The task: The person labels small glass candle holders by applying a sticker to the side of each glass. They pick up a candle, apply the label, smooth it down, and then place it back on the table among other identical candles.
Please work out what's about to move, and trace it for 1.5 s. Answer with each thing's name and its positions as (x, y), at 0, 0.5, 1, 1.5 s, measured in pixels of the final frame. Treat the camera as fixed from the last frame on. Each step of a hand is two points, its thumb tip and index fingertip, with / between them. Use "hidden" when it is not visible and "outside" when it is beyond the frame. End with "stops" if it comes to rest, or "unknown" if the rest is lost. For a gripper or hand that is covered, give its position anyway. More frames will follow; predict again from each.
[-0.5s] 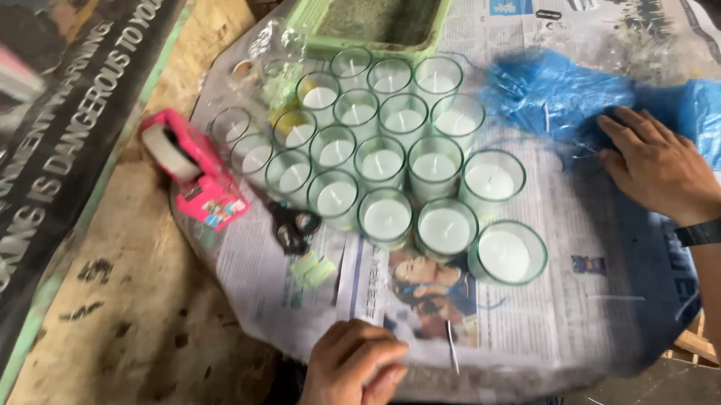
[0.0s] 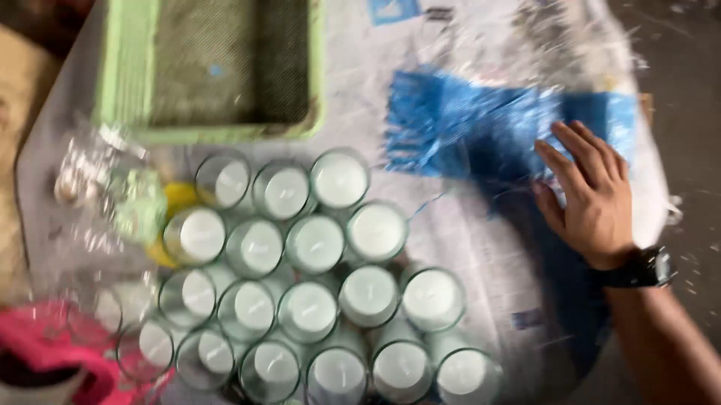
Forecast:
blue plastic sheet bundle: (509, 129) (476, 188) (470, 199) (437, 201)
right hand: (546, 180)/(547, 144) (555, 220)/(559, 187) (564, 202)/(561, 203) (527, 205)/(575, 175)

